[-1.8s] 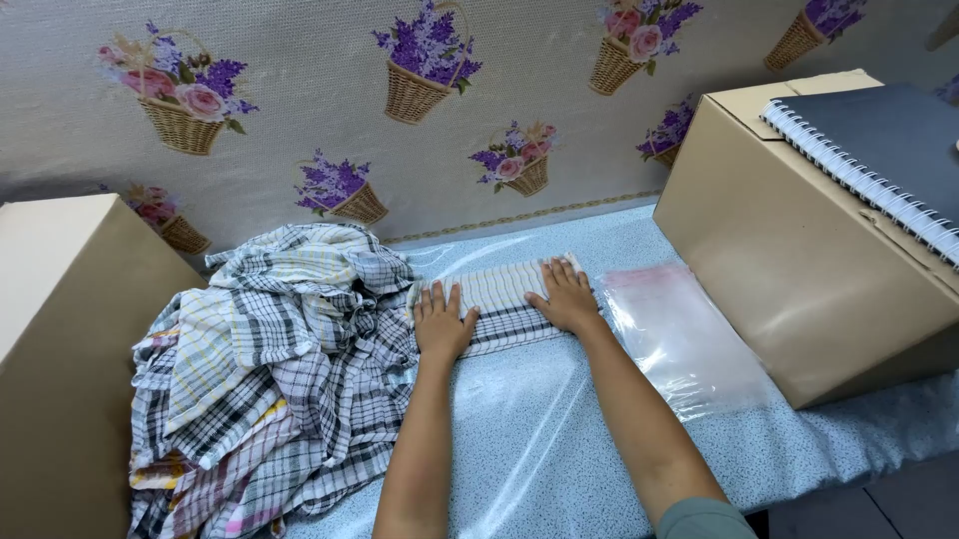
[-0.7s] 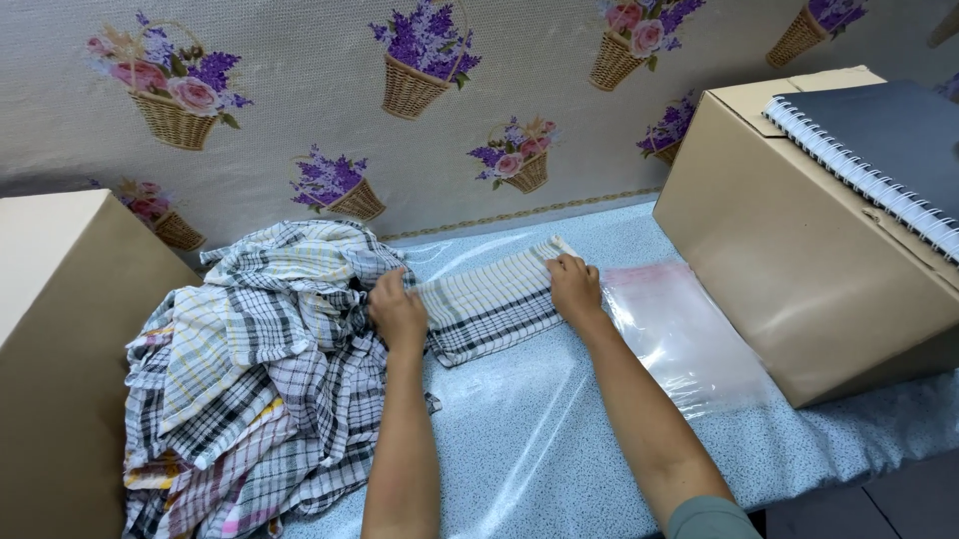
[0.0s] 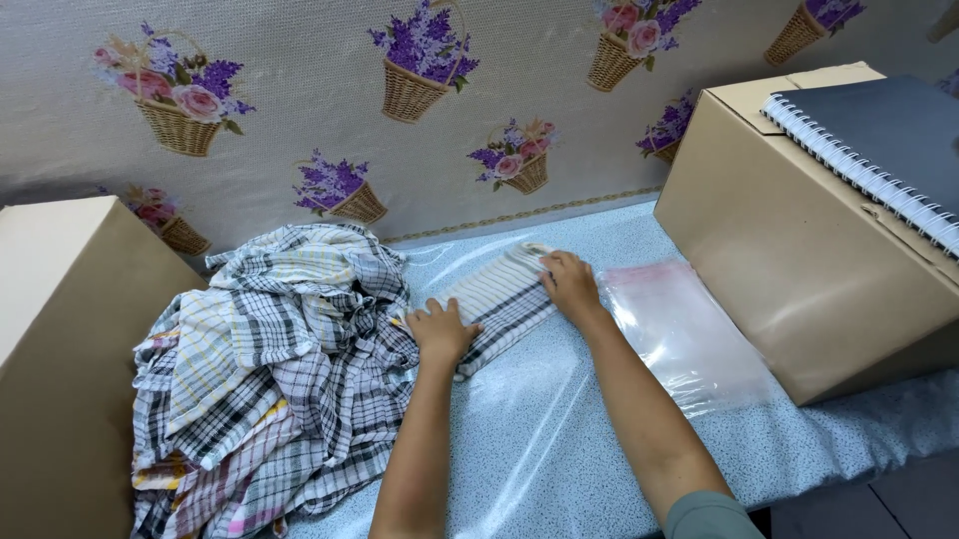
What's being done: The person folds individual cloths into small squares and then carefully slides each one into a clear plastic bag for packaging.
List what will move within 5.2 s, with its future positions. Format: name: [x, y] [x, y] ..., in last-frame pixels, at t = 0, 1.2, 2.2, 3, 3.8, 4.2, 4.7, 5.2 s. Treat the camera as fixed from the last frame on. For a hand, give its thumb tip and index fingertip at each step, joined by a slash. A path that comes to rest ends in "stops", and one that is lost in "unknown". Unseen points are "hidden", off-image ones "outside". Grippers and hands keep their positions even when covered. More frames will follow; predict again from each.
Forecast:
white plaid cloth with black stripes: [498, 304] [474, 290] [475, 277] [506, 296] [504, 300] [505, 301] [498, 292] [499, 295]
left hand: [482, 323]/[451, 302] [483, 306]/[470, 281] [490, 329]/[499, 306] [466, 306]/[462, 287] [467, 308]/[465, 300] [468, 314]/[466, 305] [503, 313]/[498, 288] [491, 311]/[487, 288]
right hand: [543, 273]/[542, 262] [524, 349]/[519, 337] [526, 309]/[521, 302] [539, 294]/[541, 277] [534, 303]/[535, 294] [537, 303]/[539, 292] [499, 295]/[503, 273] [502, 300]/[514, 280]

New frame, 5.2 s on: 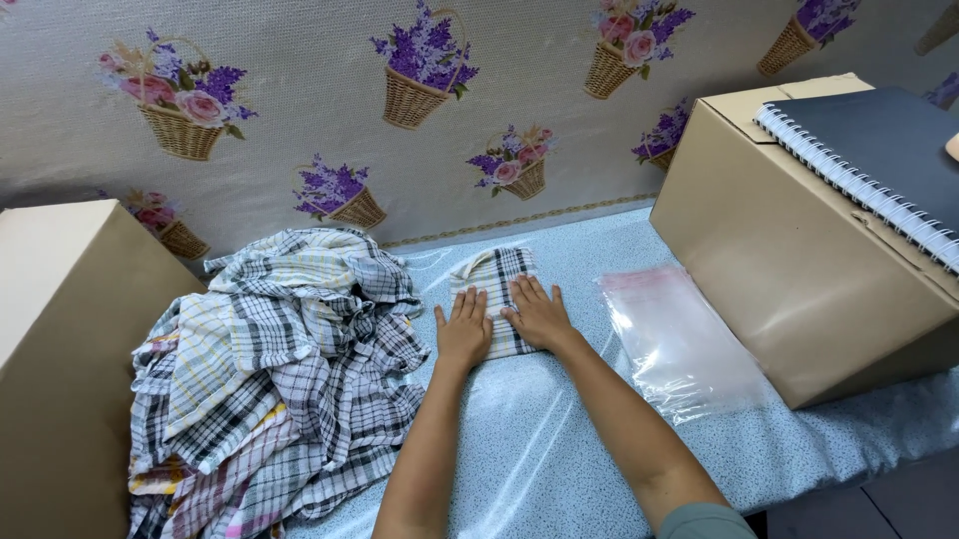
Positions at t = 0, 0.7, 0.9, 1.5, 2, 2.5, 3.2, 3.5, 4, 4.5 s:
white plaid cloth with black stripes: [496, 299] [498, 303] [503, 333] [501, 335] [501, 335] [500, 335] [499, 328] [498, 329] [499, 314] [501, 311]
left hand: [488, 316]/[484, 293] [483, 312]/[472, 296] [465, 306]/[462, 307] [469, 293]/[475, 289] [450, 292]/[456, 289] [442, 292]/[449, 284] [453, 299]/[458, 292] [456, 316]/[461, 308] [452, 316]/[456, 308] [450, 322]/[452, 308]
right hand: [499, 305]/[511, 285] [513, 296]/[518, 279] [525, 272]/[535, 291] [527, 284]/[518, 253] [525, 281]/[514, 266] [522, 289]/[517, 288] [533, 289]/[524, 285] [539, 311]/[533, 310] [536, 301]/[530, 302] [545, 296]/[530, 290]

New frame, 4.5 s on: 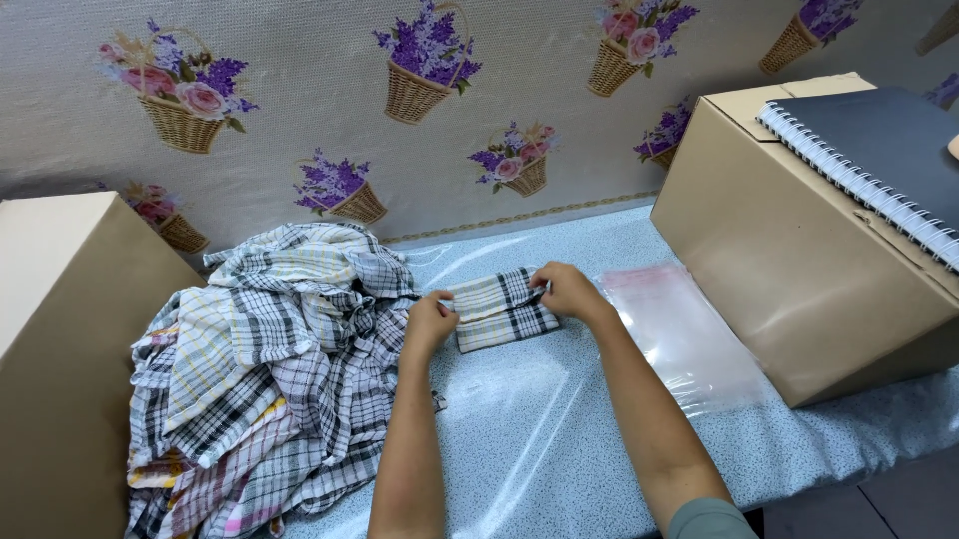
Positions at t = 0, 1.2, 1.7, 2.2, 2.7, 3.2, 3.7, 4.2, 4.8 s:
left hand: [451, 320]/[453, 306] [453, 315]/[457, 324] [451, 316]/[457, 325] [450, 313]/[456, 321] [449, 314]/[452, 324] [446, 317]/[448, 325] [448, 316]/[447, 321] [486, 303]/[477, 278] [487, 307]/[469, 289]
right hand: [547, 296]/[531, 289] [545, 276]/[545, 281] [548, 287]/[544, 288] [545, 287]/[545, 286] [545, 292]/[544, 289] [541, 294]/[542, 290] [539, 298]/[543, 295] [500, 292]/[497, 271] [497, 300]/[513, 276]

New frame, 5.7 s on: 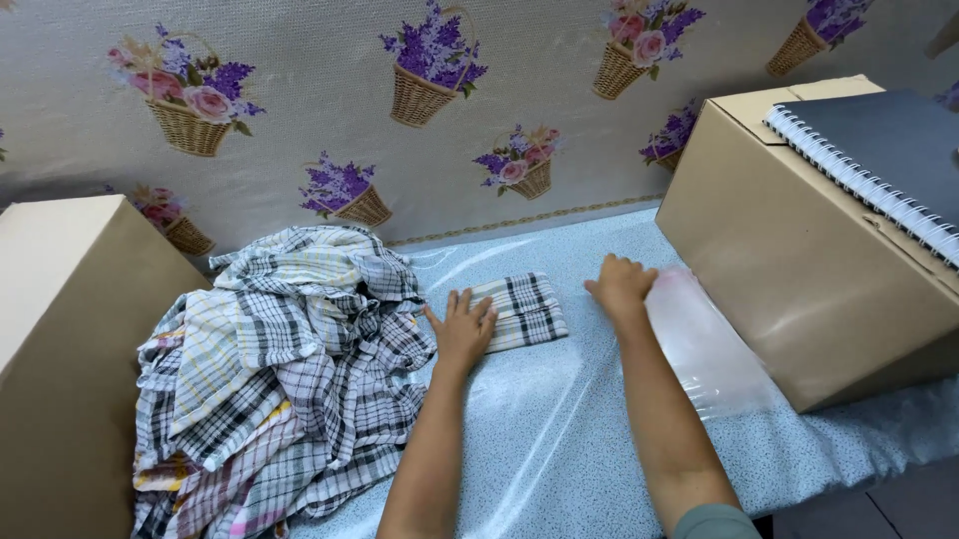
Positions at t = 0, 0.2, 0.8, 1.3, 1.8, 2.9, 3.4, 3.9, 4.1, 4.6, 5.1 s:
white plaid cloth with black stripes: [515, 311] [515, 311] [515, 311] [515, 311] [515, 311] [511, 312] [546, 302] [555, 301] [557, 302] [539, 300] [532, 301]
clear plastic bag: hidden [692, 340] [686, 333] [480, 260] [475, 288] [420, 276] [445, 293] [447, 289] stops
left hand: [495, 309]/[491, 303] [498, 303]/[486, 285] [454, 287]/[455, 272] [458, 289]/[429, 272] [439, 286]/[412, 280] [409, 307]/[419, 295] [470, 310]/[461, 293] [476, 311]/[462, 296] [474, 315]/[466, 296] [485, 319]/[479, 299] [475, 312]/[468, 312]
right hand: [586, 284]/[609, 268] [599, 316]/[623, 299] [620, 275]/[610, 279] [506, 288]/[509, 296] [534, 289]/[512, 264] [489, 319]/[502, 290] [492, 317]/[506, 283] [491, 329]/[505, 289] [505, 308]/[504, 287] [497, 286]/[494, 267] [486, 316]/[493, 289]

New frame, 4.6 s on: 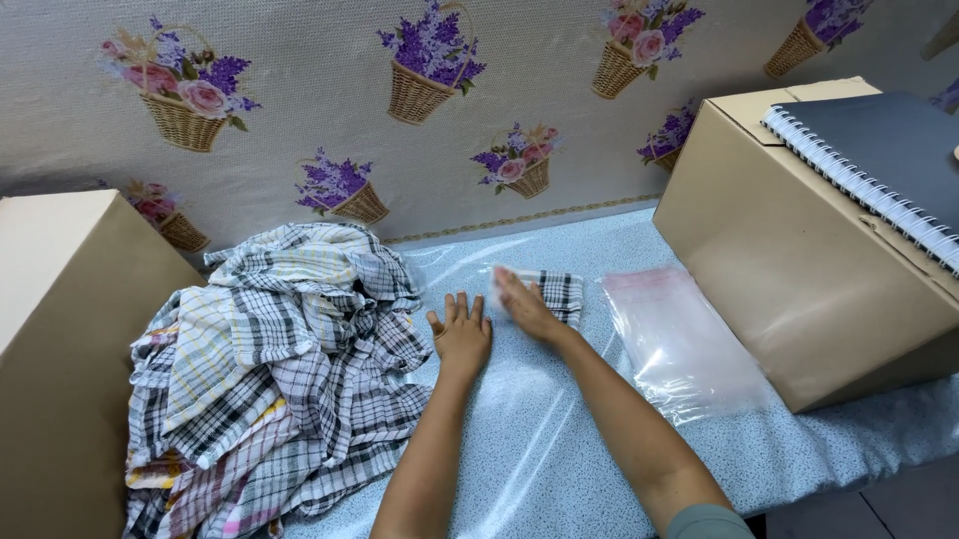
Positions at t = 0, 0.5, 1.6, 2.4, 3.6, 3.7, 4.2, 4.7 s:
white plaid cloth with black stripes: [539, 301] [533, 302] [530, 306] [527, 307] [534, 312] stops
left hand: [484, 320]/[478, 300] [474, 312]/[468, 313] [472, 303]/[471, 300] [476, 305]/[475, 300] [488, 310]/[479, 298] [492, 320]/[485, 303] [498, 326]/[489, 304] [485, 318]/[480, 320]
right hand: [497, 287]/[493, 268] [486, 317]/[493, 290] [485, 314]/[496, 285] [480, 328]/[483, 292] [496, 305]/[500, 284] [501, 303]/[504, 284] [499, 296]/[502, 279] [522, 322]/[518, 310]

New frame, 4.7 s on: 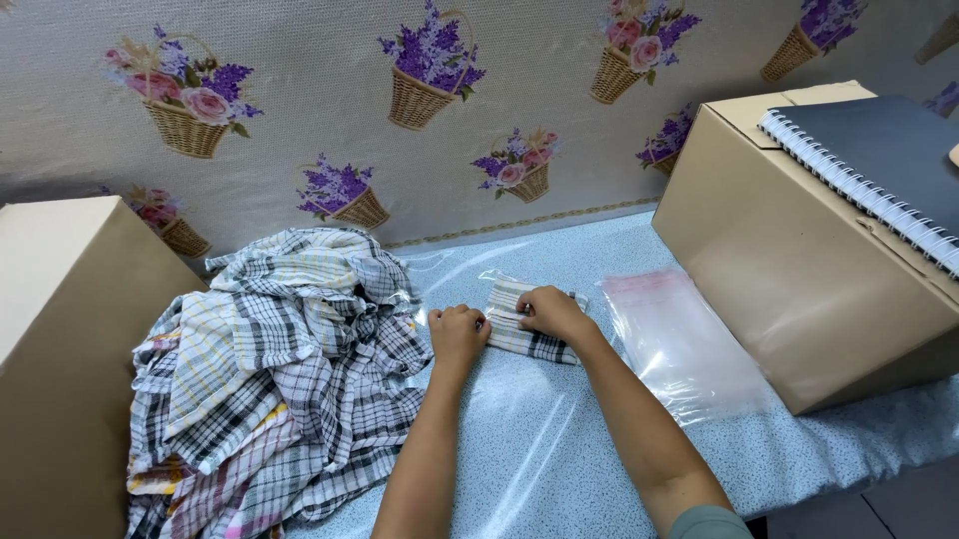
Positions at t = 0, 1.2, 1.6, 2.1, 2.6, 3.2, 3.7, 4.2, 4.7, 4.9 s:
white plaid cloth with black stripes: [532, 320] [526, 309] [524, 310] [526, 310] [526, 309] [521, 310] [511, 307] stops
left hand: [486, 322]/[481, 324] [485, 320]/[480, 318] [467, 310]/[475, 300] [497, 319]/[485, 299] [486, 319]/[483, 302] [485, 313]/[484, 310] [502, 314]/[501, 310] [476, 318]/[468, 295] [509, 330]/[493, 331] [497, 330]/[493, 335]
right hand: [523, 326]/[520, 314] [512, 312]/[512, 304] [511, 308]/[510, 303] [503, 314]/[496, 298] [497, 319]/[491, 298] [549, 309]/[568, 296] [533, 307]/[554, 288] [543, 311]/[559, 285] [544, 311]/[557, 293] [543, 310]/[554, 294]

